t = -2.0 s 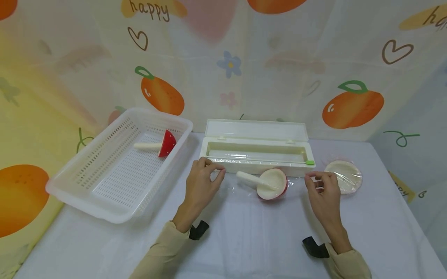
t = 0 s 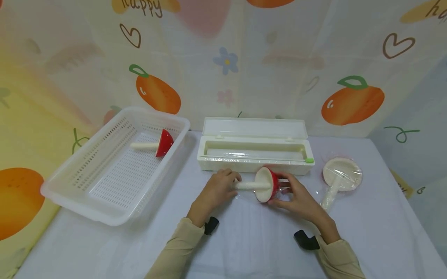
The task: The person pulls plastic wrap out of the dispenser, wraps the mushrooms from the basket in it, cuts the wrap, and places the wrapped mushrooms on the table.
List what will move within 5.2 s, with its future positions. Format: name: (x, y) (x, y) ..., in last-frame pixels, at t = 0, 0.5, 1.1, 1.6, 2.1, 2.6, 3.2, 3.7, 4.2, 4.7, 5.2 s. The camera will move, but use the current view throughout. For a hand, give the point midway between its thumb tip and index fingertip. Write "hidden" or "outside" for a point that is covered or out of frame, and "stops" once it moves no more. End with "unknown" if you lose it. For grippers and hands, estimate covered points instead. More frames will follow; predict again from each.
red-capped toy mushroom: (261, 185) (264, 183) (267, 184) (269, 183) (272, 182) (275, 186) (272, 199) (268, 203) (262, 202) (261, 197) (260, 191)
clear plastic wrap sheet: (257, 184) (258, 184) (257, 184) (258, 184) (260, 183) (261, 186) (260, 197) (258, 196) (257, 196) (258, 193) (259, 190)
left hand: (235, 187) (236, 183) (235, 184) (236, 182) (236, 180) (237, 185) (237, 201) (235, 204) (236, 201) (239, 198) (235, 193)
right hand: (266, 187) (270, 183) (266, 184) (268, 181) (272, 180) (274, 182) (275, 197) (268, 200) (267, 201) (268, 197) (271, 191)

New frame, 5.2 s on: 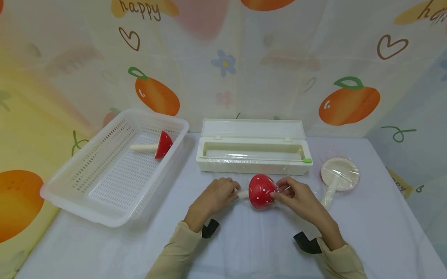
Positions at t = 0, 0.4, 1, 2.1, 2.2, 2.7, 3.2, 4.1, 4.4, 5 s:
green sliding cutter: (307, 160) (307, 160) (307, 160) (307, 160) (307, 160) (307, 160) (307, 160) (304, 161) (288, 160) (275, 160)
left hand: (234, 194) (234, 193) (237, 183) (271, 155) (276, 154) (291, 156) (301, 158) (294, 160) (281, 160) (269, 160)
right hand: (269, 191) (274, 186) (295, 167) (298, 159) stops

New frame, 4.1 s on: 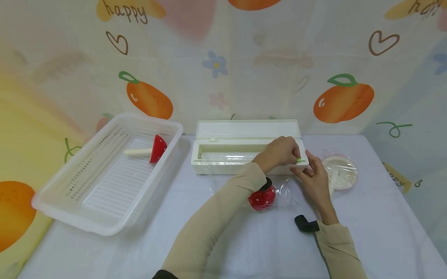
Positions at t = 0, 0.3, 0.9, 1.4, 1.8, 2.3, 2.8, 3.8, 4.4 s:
green sliding cutter: (300, 160) (284, 160) (271, 160) (243, 161) (221, 160) (197, 160) (202, 161) (247, 161) (275, 160)
left hand: (289, 160) (277, 160) (265, 160) (236, 160) (214, 160) (192, 161) (198, 161) (242, 162) (269, 161)

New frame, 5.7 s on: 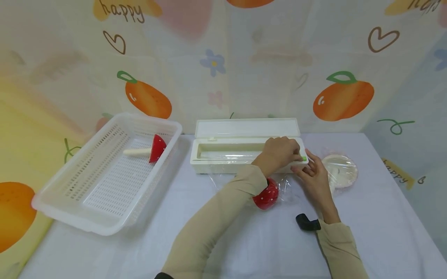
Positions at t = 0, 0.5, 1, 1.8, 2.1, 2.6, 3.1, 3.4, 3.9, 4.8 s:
clear plastic wrap sheet: (264, 195) (264, 195) (264, 195) (264, 195) (254, 191) (253, 192) (251, 194) (251, 195) (254, 197) (256, 197)
left hand: (294, 158) (271, 152) (252, 155) (218, 165) (215, 165) (215, 166) (219, 167) (222, 170) (236, 197) (238, 196)
right hand: (294, 159) (294, 157) (290, 158) (282, 163) (283, 164) (281, 167) (274, 186) (271, 193) stops

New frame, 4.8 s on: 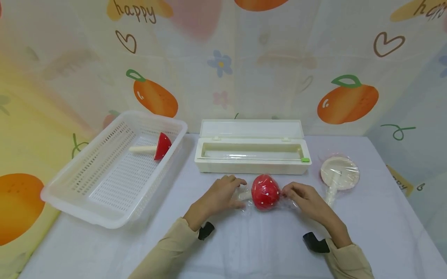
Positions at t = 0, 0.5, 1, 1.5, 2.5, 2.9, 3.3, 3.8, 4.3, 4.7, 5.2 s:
red-capped toy mushroom: (262, 193) (263, 197) (264, 196) (265, 198) (281, 191) (301, 186) (309, 186) (317, 179) (326, 173) (327, 172) (334, 166)
plastic-wrapped toy mushroom: (339, 175) (339, 175) (339, 175) (339, 175) (339, 175) (339, 175) (347, 171) (352, 170) (364, 169) (369, 168) (363, 170)
clear plastic wrap sheet: (262, 194) (263, 198) (264, 197) (263, 198) (277, 192) (297, 187) (306, 187) (314, 181) (322, 175) (323, 173) (334, 166)
left hand: (241, 196) (240, 200) (245, 200) (242, 197) (245, 200) (239, 188) (225, 168) (216, 157) stops
right hand: (277, 194) (274, 194) (275, 189) (275, 190) (286, 188) (305, 182) (314, 179) (323, 173) (334, 166) (330, 158) (290, 158)

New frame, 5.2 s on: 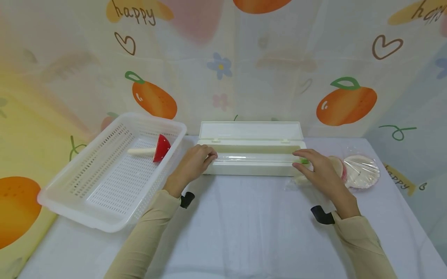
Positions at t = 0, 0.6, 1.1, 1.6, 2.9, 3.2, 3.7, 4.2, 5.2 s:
clear plastic wrap sheet: (253, 158) (252, 158) (252, 157) (253, 156) (255, 152) (255, 151) (257, 153) (258, 155) (257, 186)
left hand: (213, 158) (212, 155) (213, 156) (213, 155) (208, 146) (205, 145) (202, 146) (197, 150) (195, 202)
right hand: (289, 160) (283, 160) (284, 158) (286, 156) (298, 154) (301, 152) (307, 153) (312, 158) (314, 196)

